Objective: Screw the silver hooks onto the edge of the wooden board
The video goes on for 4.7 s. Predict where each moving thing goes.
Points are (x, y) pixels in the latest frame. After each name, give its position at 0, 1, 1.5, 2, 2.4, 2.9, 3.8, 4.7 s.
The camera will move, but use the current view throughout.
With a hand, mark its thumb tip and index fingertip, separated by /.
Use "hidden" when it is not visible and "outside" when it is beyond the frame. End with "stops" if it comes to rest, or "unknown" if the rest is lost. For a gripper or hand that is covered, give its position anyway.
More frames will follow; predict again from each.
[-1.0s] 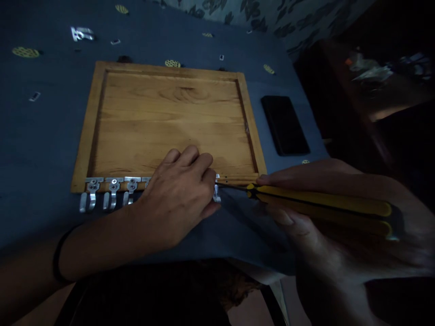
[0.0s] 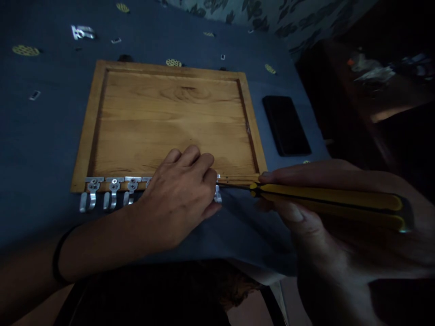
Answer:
yellow and black screwdriver: (317, 200) hidden hidden hidden (324, 186) (306, 163) (294, 142) (343, 127)

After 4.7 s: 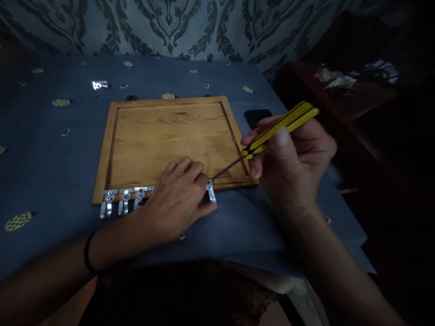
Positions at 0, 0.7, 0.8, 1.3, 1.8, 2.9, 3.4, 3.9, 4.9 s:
yellow and black screwdriver: (271, 135) (251, 143) (251, 146) (255, 152) (263, 146) (254, 158) (262, 149) (256, 152) (253, 166)
right hand: (270, 127)/(264, 124) (244, 144)/(239, 137) (245, 146)/(238, 139) (241, 156)/(247, 151) (259, 144)/(256, 141) (247, 166)/(249, 150) (264, 144)/(258, 134) (253, 153)/(248, 143) (239, 176)/(243, 157)

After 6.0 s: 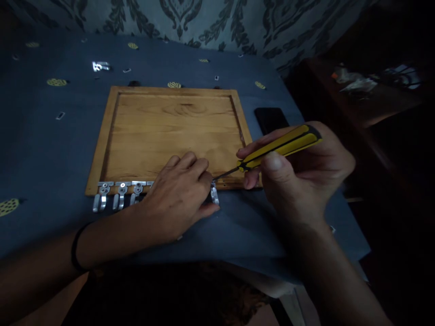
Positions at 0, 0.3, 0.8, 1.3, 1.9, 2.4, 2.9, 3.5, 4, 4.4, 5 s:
yellow and black screwdriver: (272, 152) (269, 156) (272, 155) (276, 150) (269, 159) (288, 148) (274, 152) (269, 157) (284, 149) (272, 151) (269, 159)
right hand: (256, 155)/(261, 143) (258, 164)/(254, 141) (265, 158)/(263, 139) (265, 151)/(264, 143) (248, 166)/(252, 146) (272, 151)/(274, 143) (252, 156)/(261, 142) (250, 163)/(254, 154) (271, 149)/(268, 142) (256, 151)/(256, 146) (238, 171)/(243, 169)

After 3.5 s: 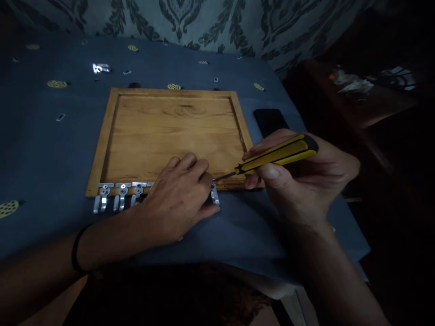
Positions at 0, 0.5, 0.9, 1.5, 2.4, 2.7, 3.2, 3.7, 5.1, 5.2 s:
yellow and black screwdriver: (269, 158) (283, 150) (272, 152) (269, 160) (272, 150) (271, 150) (270, 160) (284, 149) (271, 156) (271, 156)
right hand: (250, 163)/(254, 155) (271, 150)/(267, 143) (255, 152)/(256, 147) (238, 172)/(244, 170) (250, 154)/(250, 143) (247, 155)/(248, 141) (235, 169)/(245, 174) (257, 151)/(257, 155) (247, 165)/(248, 165) (247, 166)/(248, 164)

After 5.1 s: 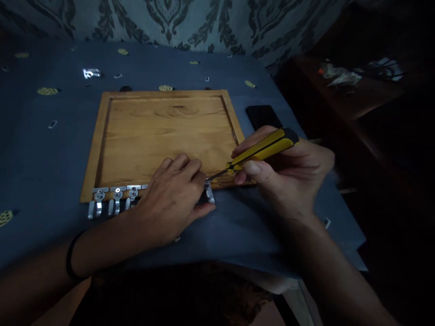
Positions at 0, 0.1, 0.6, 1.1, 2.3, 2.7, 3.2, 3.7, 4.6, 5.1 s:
yellow and black screwdriver: (257, 152) (257, 152) (270, 143) (257, 149) (265, 147) (260, 151) (257, 151) (257, 152) (266, 147) (257, 150)
right hand: (234, 163)/(236, 163) (234, 164)/(236, 161) (259, 142)/(249, 142) (242, 150)/(239, 150) (250, 146)/(245, 150) (243, 151)/(239, 153) (241, 151)/(236, 158) (236, 157)/(236, 154) (247, 146)/(245, 150) (234, 154)/(237, 153)

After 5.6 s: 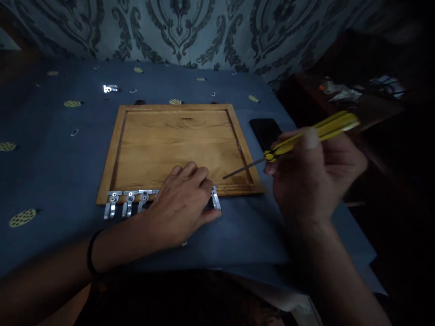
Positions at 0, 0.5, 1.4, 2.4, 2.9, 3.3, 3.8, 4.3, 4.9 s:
yellow and black screwdriver: (298, 142) (345, 250) hidden (280, 180) (267, 182) (266, 179) (234, 171) (252, 163) (250, 164)
right hand: (299, 132)/(281, 140) (381, 239)/(331, 226) unknown

